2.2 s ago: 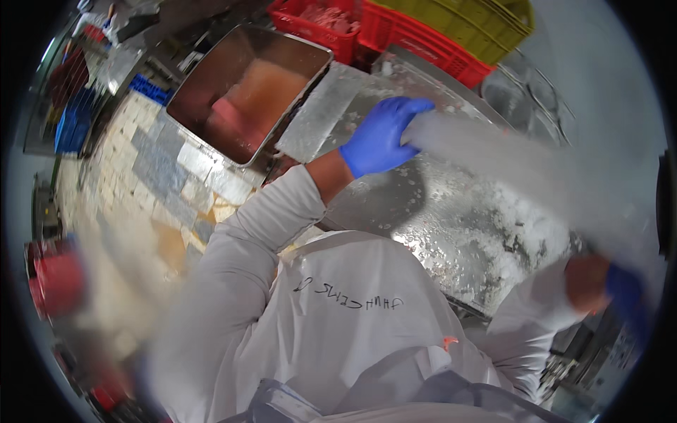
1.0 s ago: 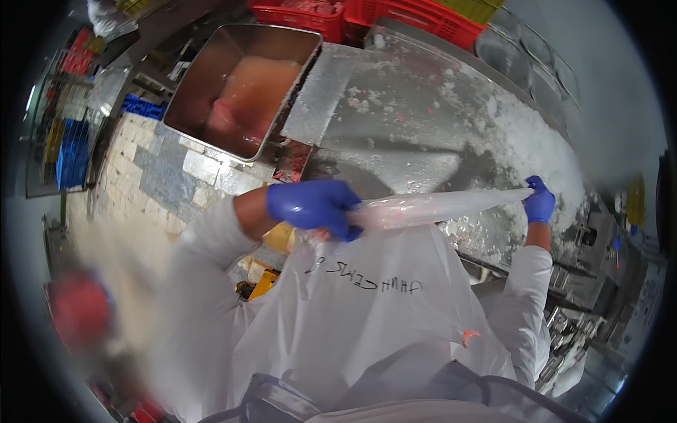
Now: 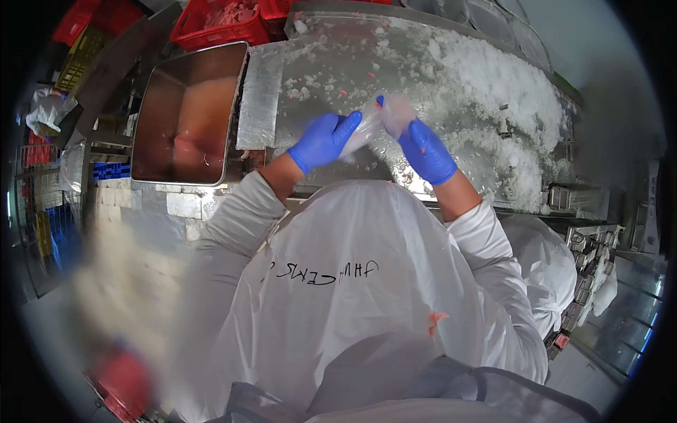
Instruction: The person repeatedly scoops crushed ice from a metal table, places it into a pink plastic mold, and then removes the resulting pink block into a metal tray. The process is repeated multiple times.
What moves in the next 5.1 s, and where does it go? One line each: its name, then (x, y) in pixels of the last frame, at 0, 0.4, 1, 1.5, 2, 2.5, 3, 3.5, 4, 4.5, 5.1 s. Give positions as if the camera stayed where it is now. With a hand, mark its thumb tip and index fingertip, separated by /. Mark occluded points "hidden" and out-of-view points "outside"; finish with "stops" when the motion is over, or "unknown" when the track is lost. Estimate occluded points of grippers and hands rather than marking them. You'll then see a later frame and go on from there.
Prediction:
clear plastic sleeve: (383, 118) (382, 133) (562, 57) hidden hidden hidden hidden hidden hidden hidden hidden
pile of crushed ice: (502, 90) (502, 90) (502, 90) (502, 90) (472, 98) (440, 76) (313, 83) (296, 44) (249, 82) (210, 122) hidden
left hand: (362, 129)/(351, 132) (378, 145)/(373, 123) (413, 124)/(418, 97) (324, 164)/(319, 157) (289, 217)/(288, 214) (310, 167)/(306, 162) (424, 144)/(432, 127) (212, 122)/(201, 106) (370, 172)/(381, 158) (293, 150)/(302, 135) (374, 110)/(372, 102)
right hand: (396, 134)/(385, 104) (383, 150)/(385, 128) (542, 63)/(562, 44) (536, 83)/(530, 86) (539, 89)/(536, 91) (466, 48)/(460, 44) (424, 39)/(427, 32) (309, 44)/(305, 37) (455, 91)/(457, 83) (415, 112)/(404, 111) (471, 180)/(467, 178)

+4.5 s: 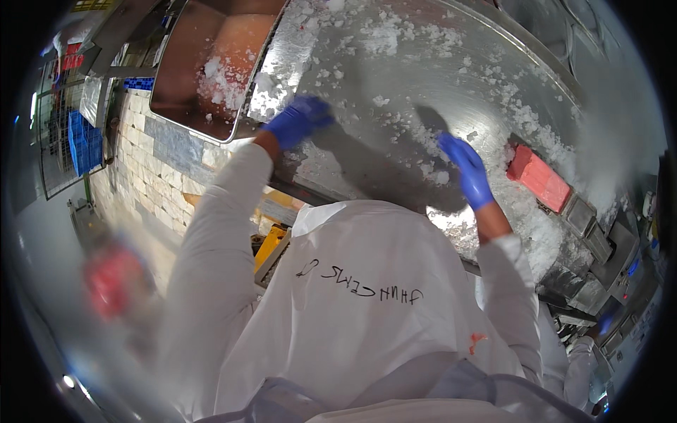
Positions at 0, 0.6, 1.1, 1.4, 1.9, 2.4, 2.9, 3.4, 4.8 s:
long pink meat block: (538, 178) (538, 178) (545, 184) (538, 184) (538, 194) (488, 157) (372, 100) (370, 104) (256, 75)
clear plastic sleeve: hidden hidden hidden hidden hidden hidden hidden (487, 190) (329, 114)
left hand: (308, 130)/(323, 116) (408, 126)/(411, 113) (528, 164)/(518, 145) (544, 182)/(536, 170) (530, 191)/(522, 183) (426, 128)/(434, 125) (349, 110)/(356, 71) (348, 119)/(356, 76) (315, 118)/(315, 77)
right hand: (453, 149)/(444, 139) (483, 236)/(481, 230) (522, 187)/(513, 182) (538, 183)/(523, 179) (527, 192)/(521, 177) (415, 146)/(405, 137) (470, 135)/(470, 127) (504, 188)/(498, 190) (332, 102)/(332, 100)

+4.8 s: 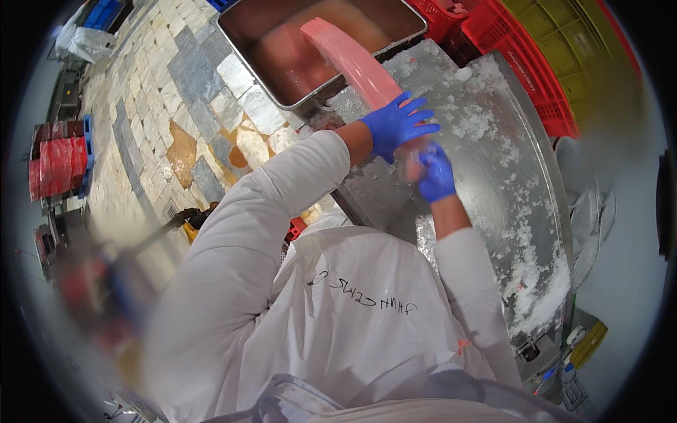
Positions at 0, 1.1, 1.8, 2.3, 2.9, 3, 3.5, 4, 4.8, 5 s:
long pink meat block: (360, 72) (314, 43) (314, 43) (314, 43) (314, 43) (314, 43) (314, 43) (314, 43) (314, 43) hidden
clear plastic sleeve: (415, 159) (493, 165) (491, 258) (473, 284) (434, 207) (423, 247) (458, 244) (449, 276) hidden hidden
left hand: (403, 154)/(431, 125) (548, 277)/(546, 255) (466, 216)/(476, 206) (443, 269)/(448, 257) (428, 158)/(422, 154) (376, 219)/(357, 208) (444, 240)/(436, 237) (446, 264)/(465, 254) (515, 283)/(509, 270) (520, 280)/(517, 265)
right hand: (424, 152)/(425, 150) (458, 267)/(500, 260) (501, 295)/(506, 286) (496, 303)/(506, 292) (460, 271)/(470, 262) (475, 277)/(486, 269) (435, 285)/(460, 247) (431, 297)/(448, 283) (544, 285)/(541, 277) (491, 294)/(486, 284)

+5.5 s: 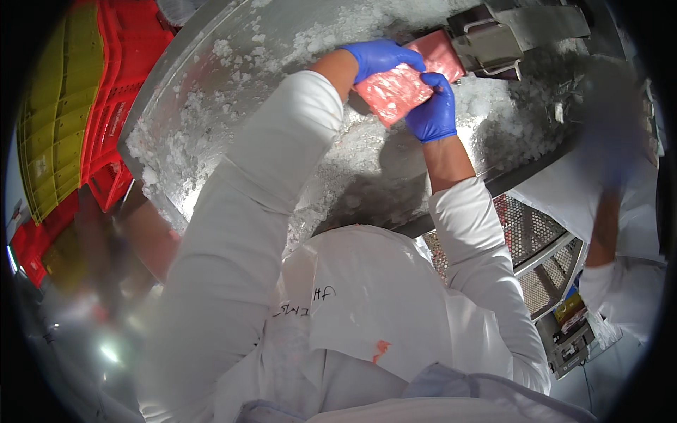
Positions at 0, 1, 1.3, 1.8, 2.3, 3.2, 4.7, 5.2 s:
long pink meat block: (408, 79) (388, 100) (381, 109) (391, 123) (362, 120) (401, 103) (182, 216) (185, 237)
clear plastic sleeve: hidden hidden hidden hidden hidden hidden (362, 95) (387, 49)
left hand: (426, 66)/(418, 72) (354, 115)/(353, 111) (356, 115)/(360, 112) (387, 127)/(381, 118) (325, 139)/(338, 131) (394, 102)/(396, 103) (188, 229)/(162, 222) (230, 227)/(217, 214)
right hand: (424, 75)/(407, 62) (367, 130)/(343, 120) (371, 129)/(345, 118) (392, 133)/(362, 116) (342, 143)/(314, 131) (394, 110)/(381, 94) (405, 107)/(395, 91) (385, 83)/(379, 70)

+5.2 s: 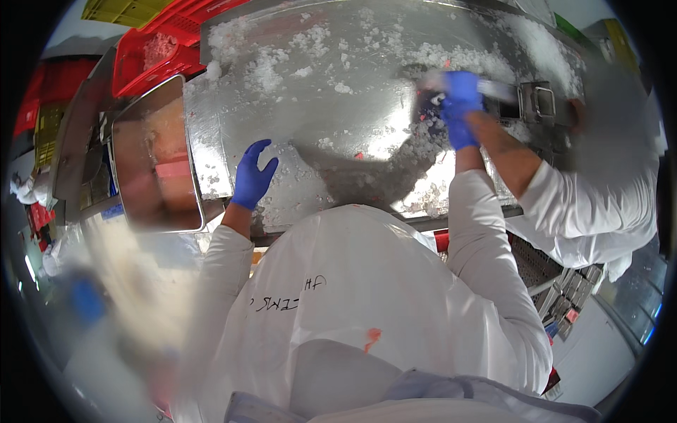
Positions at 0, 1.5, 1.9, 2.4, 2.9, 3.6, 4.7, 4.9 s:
clear plastic sleeve: (465, 85) (448, 110) (394, 102) (302, 189) (262, 216) (269, 239) (483, 365) hidden
left hand: (274, 159)/(267, 141) (395, 151)/(389, 125) (375, 171)/(377, 138) (252, 221)/(252, 215) (197, 241)/(197, 236) (274, 247)/(296, 241) (293, 253)/(291, 219) (296, 226)/(292, 202)
right hand: (455, 107)/(451, 97) (405, 123)/(400, 120) (388, 127)/(387, 113) (380, 160)/(366, 146) (368, 179)/(364, 173) (287, 278)/(260, 216) (464, 362)/(542, 379) unknown

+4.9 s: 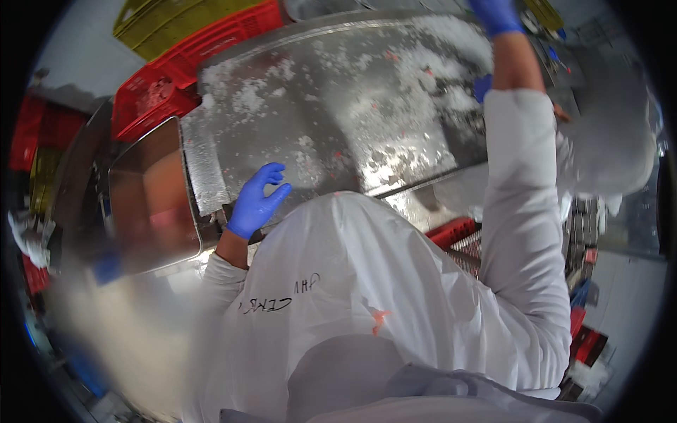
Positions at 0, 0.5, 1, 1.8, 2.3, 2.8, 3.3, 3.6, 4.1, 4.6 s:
long pink meat block: hidden hidden hidden (430, 73) (430, 73) (430, 73) (430, 73) (421, 69) (415, 70) (366, 87)
left hand: (288, 188)/(282, 169) (264, 237)/(260, 228) (291, 225)/(292, 223) (254, 211)/(246, 196) (273, 224)/(267, 213) (305, 186)/(301, 183) (395, 76)/(383, 72) (426, 77)/(412, 80) (414, 87)/(408, 93) (281, 138)/(283, 133)
right hand: outside (432, 159)/(442, 147) (284, 173)/(284, 153) (413, 206)/(421, 180) (411, 204)/(420, 179) (408, 181)/(413, 163) (424, 105)/(415, 105) (424, 94)/(414, 95) (413, 97)/(402, 93) (321, 139)/(316, 143)

